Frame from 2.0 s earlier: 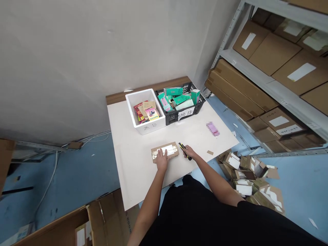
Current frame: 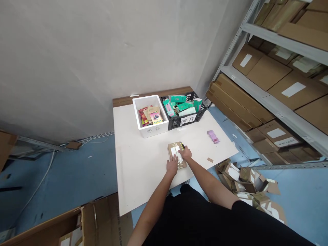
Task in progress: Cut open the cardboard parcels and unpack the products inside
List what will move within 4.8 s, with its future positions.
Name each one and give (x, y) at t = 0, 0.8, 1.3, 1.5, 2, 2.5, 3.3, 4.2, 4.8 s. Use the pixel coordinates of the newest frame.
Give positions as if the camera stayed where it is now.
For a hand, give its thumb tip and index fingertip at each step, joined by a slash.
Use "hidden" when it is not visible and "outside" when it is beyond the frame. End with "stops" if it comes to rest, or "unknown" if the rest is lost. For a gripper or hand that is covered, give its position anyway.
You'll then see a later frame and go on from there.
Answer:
small cardboard parcel: (176, 155) (162, 162) (163, 158) (162, 159) (167, 157) (166, 157) (169, 158) stops
yellow and black utility knife: (183, 148) (171, 161) (172, 164) (173, 162) (167, 149) (166, 152) (184, 156) (187, 160) (190, 167)
left hand: (177, 166)/(179, 157) (162, 170)/(156, 162) unknown
right hand: (177, 152)/(182, 149) (169, 155)/(169, 159) (170, 157)/(169, 158) (169, 156)/(170, 158) (168, 151)/(165, 144) (168, 156)/(164, 149) (177, 158)/(185, 152) (183, 154)/(185, 159) (186, 161)/(189, 166)

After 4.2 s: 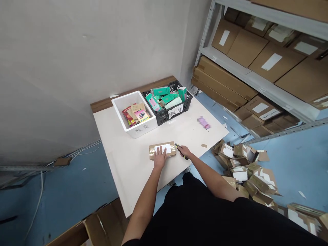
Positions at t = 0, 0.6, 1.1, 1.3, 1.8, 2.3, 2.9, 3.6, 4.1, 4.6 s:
small cardboard parcel: (162, 150) (163, 151) (164, 150) (175, 148) (178, 146) (175, 147) (175, 146) (175, 146) (171, 149) (169, 151)
yellow and black utility knife: (181, 151) (186, 157) (178, 144) (177, 133) (190, 141) (192, 139) (191, 143) (197, 147) (193, 141) (193, 141)
left hand: (167, 155)/(166, 148) (167, 155)/(165, 147) (159, 154)/(155, 149) (171, 159)/(171, 156) (178, 153)/(177, 141) (180, 150)/(172, 145) (179, 149)/(171, 145) (177, 148)/(171, 145) (172, 150)/(162, 151) (167, 151)/(162, 154)
right hand: (177, 146)/(180, 150) (181, 152)/(185, 156) (171, 145)/(176, 144) (172, 136)/(177, 134) (186, 145)/(190, 142) (188, 136)/(191, 139) (187, 139)/(190, 143) (194, 141)/(196, 145) (178, 143)/(179, 139) (168, 147)/(170, 139)

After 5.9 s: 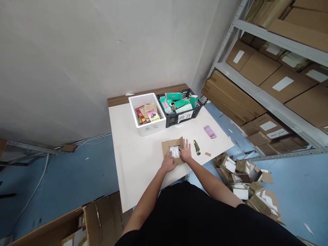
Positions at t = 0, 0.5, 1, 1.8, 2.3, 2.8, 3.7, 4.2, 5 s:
small cardboard parcel: (174, 151) (176, 153) (174, 155) (150, 156) (151, 157) (151, 157) (154, 155) (154, 154) (140, 156)
green and pink product box: hidden hidden (149, 151) (149, 151) (149, 151) (149, 151) (154, 157) (154, 157) (169, 147)
white packing paper: (175, 152) (175, 152) (175, 152) (150, 158) (149, 158) (147, 159) (145, 156) (135, 160) (135, 160)
left hand: (176, 163)/(174, 162) (176, 158)/(177, 162) (178, 169)/(176, 167) (155, 170)/(157, 170) (157, 171)/(158, 168) (156, 171)/(157, 168) (159, 170)/(159, 161) (157, 167)/(159, 163) (143, 171)/(144, 171)
right hand: (181, 151)/(178, 147) (182, 150)/(180, 144) (178, 148)/(176, 137) (159, 160)/(153, 156) (161, 162)/(157, 163) (162, 158)/(160, 159) (155, 158)/(157, 150) (160, 158)/(157, 151) (173, 152)/(172, 148)

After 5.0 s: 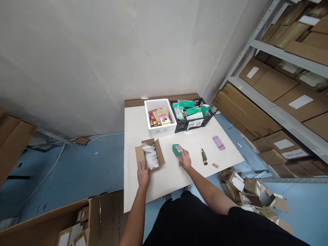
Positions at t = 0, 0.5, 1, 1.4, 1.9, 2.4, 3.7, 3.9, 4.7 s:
green and pink product box: (178, 151) (177, 153) (177, 157) (180, 159) (179, 161) (178, 161) (177, 150) stops
light blue bottle with silver cap: hidden hidden hidden hidden (179, 160) (178, 159) (185, 136) (183, 135) (185, 137)
left hand: (149, 171)/(150, 172) (150, 174)/(152, 167) (179, 157)/(175, 149) (180, 164)/(180, 155) (178, 165)/(175, 159) (179, 166)/(176, 156) (189, 136)/(174, 118) (187, 133)/(173, 117) (189, 133)/(177, 117)
right hand: (180, 157)/(180, 153) (176, 160)/(180, 152) (177, 166)/(180, 157) (182, 159)/(182, 151) (184, 159)/(181, 156) (179, 164)/(181, 159) (180, 149)/(191, 129) (181, 149)/(190, 128) (181, 151)/(191, 131)

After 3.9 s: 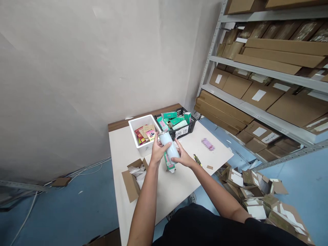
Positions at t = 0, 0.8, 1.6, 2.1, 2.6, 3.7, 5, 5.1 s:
green and pink product box: (170, 163) (170, 163) (170, 163) (170, 163) (170, 158) (177, 166) stops
light blue bottle with silver cap: (169, 146) (172, 147) (173, 147) (175, 149) (182, 150) (178, 146) hidden hidden
left hand: (172, 143)/(157, 132) (173, 144)/(160, 131) (173, 145)/(160, 132) (177, 146)/(166, 137) (171, 148)/(168, 148) (176, 165)/(177, 164) (180, 169)/(176, 165) (180, 169)/(176, 166)
right hand: (169, 161)/(175, 138) (171, 163)/(177, 141) (171, 160)/(181, 139) (179, 148)/(181, 135) (182, 146)/(179, 140) (179, 145)/(182, 140) (183, 167)/(182, 161) (181, 167)/(182, 163)

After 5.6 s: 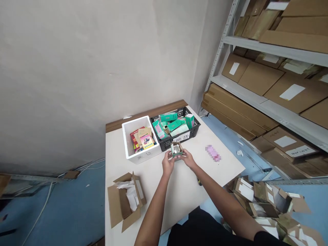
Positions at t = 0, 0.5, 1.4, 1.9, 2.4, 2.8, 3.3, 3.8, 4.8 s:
small cardboard parcel: (127, 200) (127, 200) (129, 198) (142, 187) (220, 176) outside hidden hidden hidden
green and pink product box: (177, 152) (175, 115) (176, 116) (176, 116) (176, 116) (176, 116) (176, 116) (176, 116) hidden
white packing paper: (131, 195) (131, 195) (131, 196) (142, 187) (218, 175) (322, 227) hidden hidden hidden
left hand: (175, 157)/(171, 152) (176, 121)/(166, 115) (130, 214)/(131, 201) (139, 211)/(141, 210) (210, 198)/(213, 197) (304, 241)/outside outside (232, 223)/(234, 207) outside
right hand: (178, 156)/(178, 152) (182, 116)/(180, 107) (136, 202)/(129, 196) (153, 202)/(151, 203) (226, 205)/(224, 202) outside outside (250, 216)/(244, 202) outside

